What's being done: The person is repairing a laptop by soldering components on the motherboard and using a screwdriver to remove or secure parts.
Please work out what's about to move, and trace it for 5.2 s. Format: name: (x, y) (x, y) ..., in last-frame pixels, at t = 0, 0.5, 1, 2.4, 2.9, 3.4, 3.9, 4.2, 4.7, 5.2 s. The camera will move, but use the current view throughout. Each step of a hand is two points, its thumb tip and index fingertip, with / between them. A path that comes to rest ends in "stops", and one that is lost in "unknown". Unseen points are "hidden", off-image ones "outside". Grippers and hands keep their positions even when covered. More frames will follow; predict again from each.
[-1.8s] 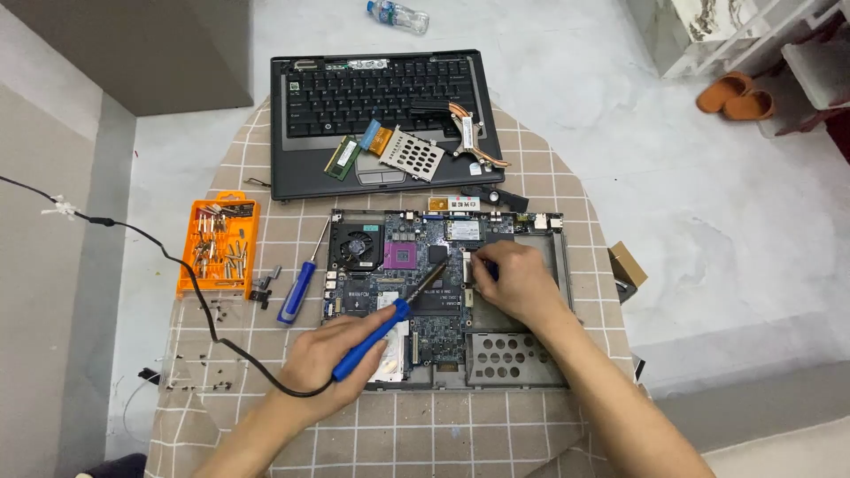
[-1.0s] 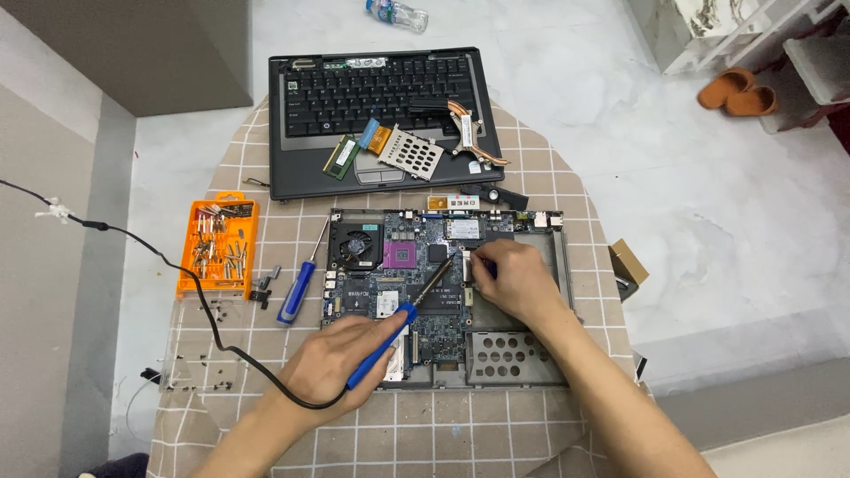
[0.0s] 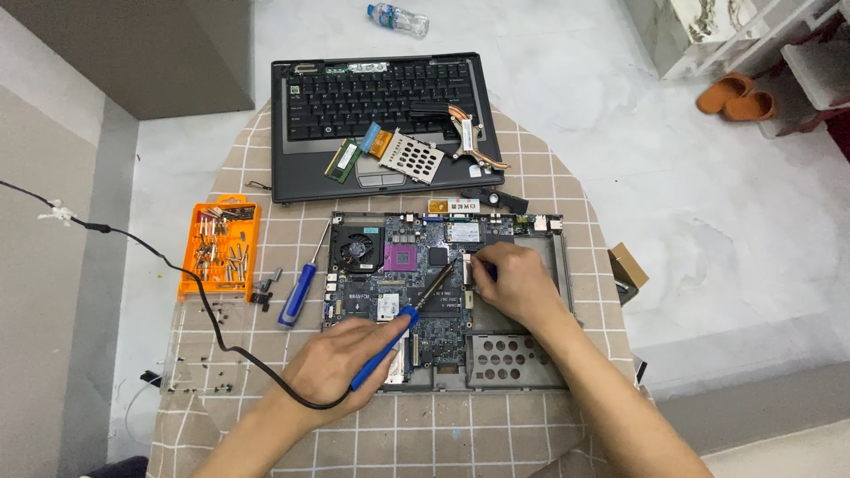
blue-handled soldering iron: (406, 317) (406, 319) (406, 322) (422, 334) (421, 333) (411, 324) (416, 325) (421, 329) (421, 331) (423, 337)
left hand: (385, 359)/(402, 317) (387, 358)/(402, 321) (383, 362)/(403, 327) (406, 385)/(419, 353) (411, 377)/(411, 351) (401, 360)/(397, 333) (408, 367)/(406, 341) (412, 374)/(412, 350) (413, 376)/(414, 350) (410, 388)/(421, 362)

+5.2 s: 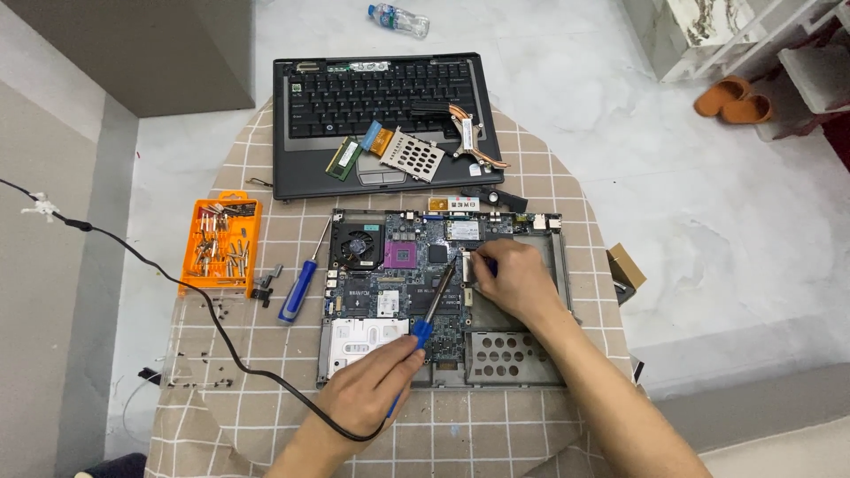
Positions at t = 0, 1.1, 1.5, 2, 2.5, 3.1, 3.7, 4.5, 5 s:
left hand: (408, 383)/(419, 357) (393, 383)/(417, 356) (397, 380)/(416, 356) (397, 381)/(416, 355) (398, 383)/(415, 354) (386, 384)/(413, 353) (388, 386)/(415, 357) (397, 387)/(413, 369) (397, 386)/(413, 371)

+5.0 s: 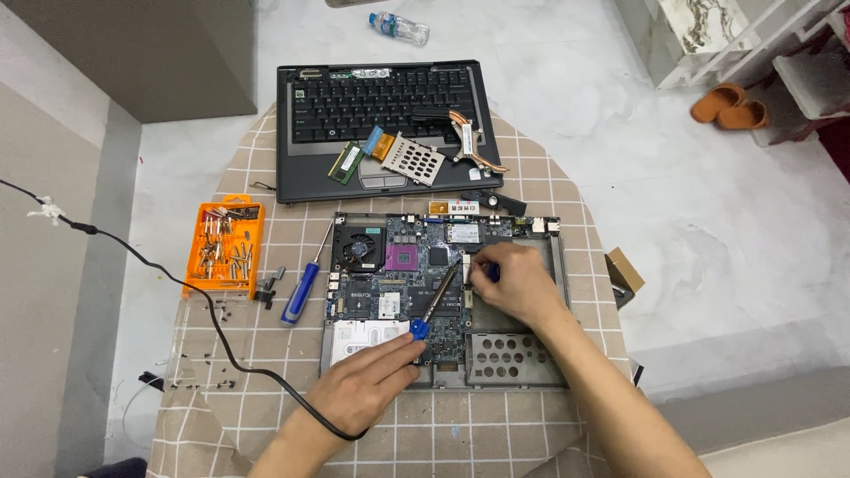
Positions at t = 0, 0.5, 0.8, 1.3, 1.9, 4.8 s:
blue-handled soldering iron: (418, 329) (417, 330) (417, 328) (417, 330) (419, 330) (344, 351)
small blue solder wire spool: (490, 271) (492, 270) (493, 270) (494, 270) (519, 260) (565, 278)
left hand: (400, 385)/(415, 370) (393, 385)/(415, 369) (391, 386)/(415, 368) (392, 385)/(414, 369) (392, 387)/(415, 369) (317, 413)/(307, 394)
right hand: (481, 271)/(477, 262) (482, 270)/(478, 262) (481, 270)/(478, 262) (482, 271)/(478, 263) (497, 254)/(492, 248) (541, 256)/(538, 252)

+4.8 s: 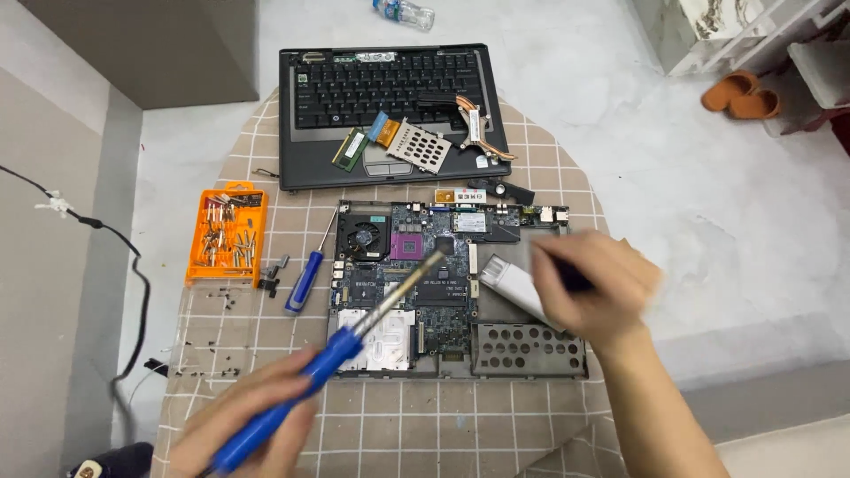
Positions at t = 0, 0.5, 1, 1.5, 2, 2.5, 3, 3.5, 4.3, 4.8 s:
blue-handled soldering iron: (340, 348) (404, 318) (418, 314) (424, 311) (424, 313) stops
small blue solder wire spool: (570, 274) (489, 253) (487, 252) (490, 251) (492, 252) (495, 252) stops
left hand: (312, 412)/(302, 393) (393, 367)/(398, 345) (405, 365)/(414, 341) (415, 361)/(424, 338) (414, 366)/(425, 342) (411, 372)/(426, 352) (408, 379)/(424, 359) stops
right hand: (545, 250)/(542, 247) (487, 247)/(489, 242) (483, 248)/(485, 242) stops

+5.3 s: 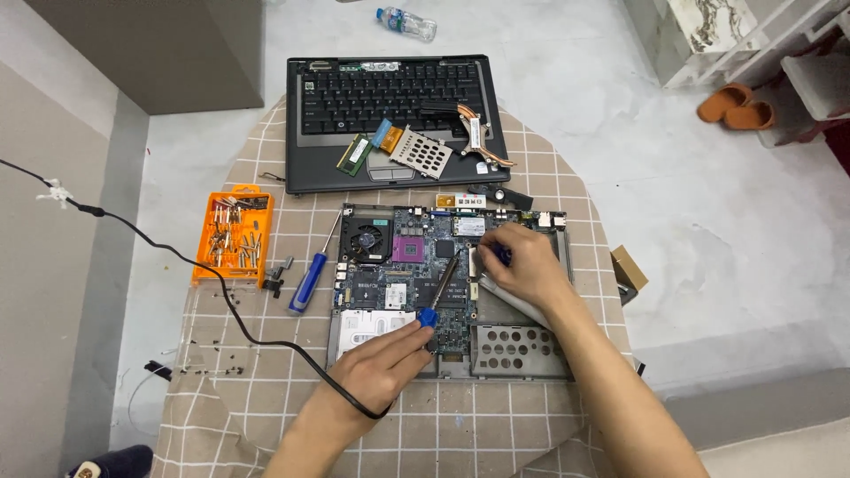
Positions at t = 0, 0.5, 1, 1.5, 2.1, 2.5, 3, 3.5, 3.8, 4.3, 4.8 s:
blue-handled soldering iron: (426, 319) (427, 318) (426, 318) (426, 320) (427, 321) (411, 296) (403, 217) (415, 212) (420, 211) stops
left hand: (403, 376)/(424, 356) (403, 376)/(426, 357) (401, 376)/(425, 356) (402, 378)/(425, 358) (402, 378)/(424, 360) (395, 340)/(405, 323) (399, 218)/(393, 212) (412, 210)/(408, 208) (417, 211)/(413, 207) (421, 213)/(417, 208) (422, 215)/(418, 212)

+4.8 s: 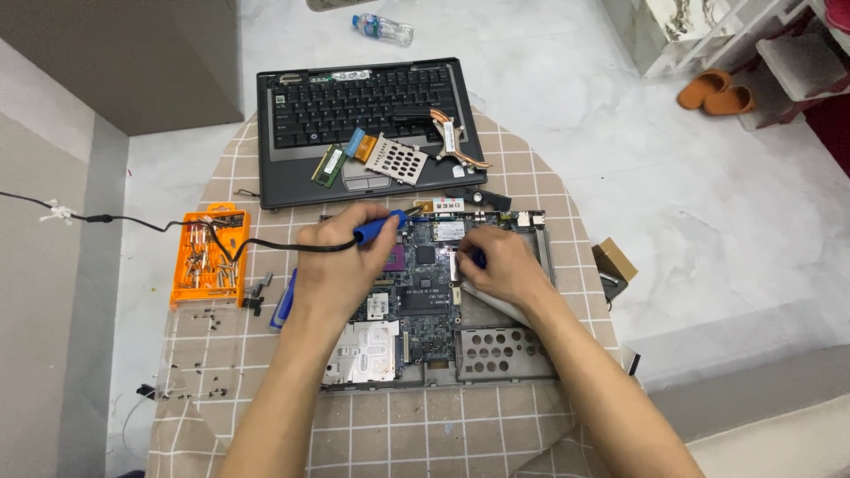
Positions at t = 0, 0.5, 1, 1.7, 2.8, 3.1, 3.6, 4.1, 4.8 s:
blue-handled soldering iron: (393, 220) (396, 217) (395, 218) (415, 331) stops
left hand: (390, 222)/(386, 219) (395, 219)/(392, 215) (395, 224)/(391, 218) (411, 377)/(412, 351) (416, 378)/(418, 358) (416, 376)/(421, 354) (414, 383)/(423, 357) stops

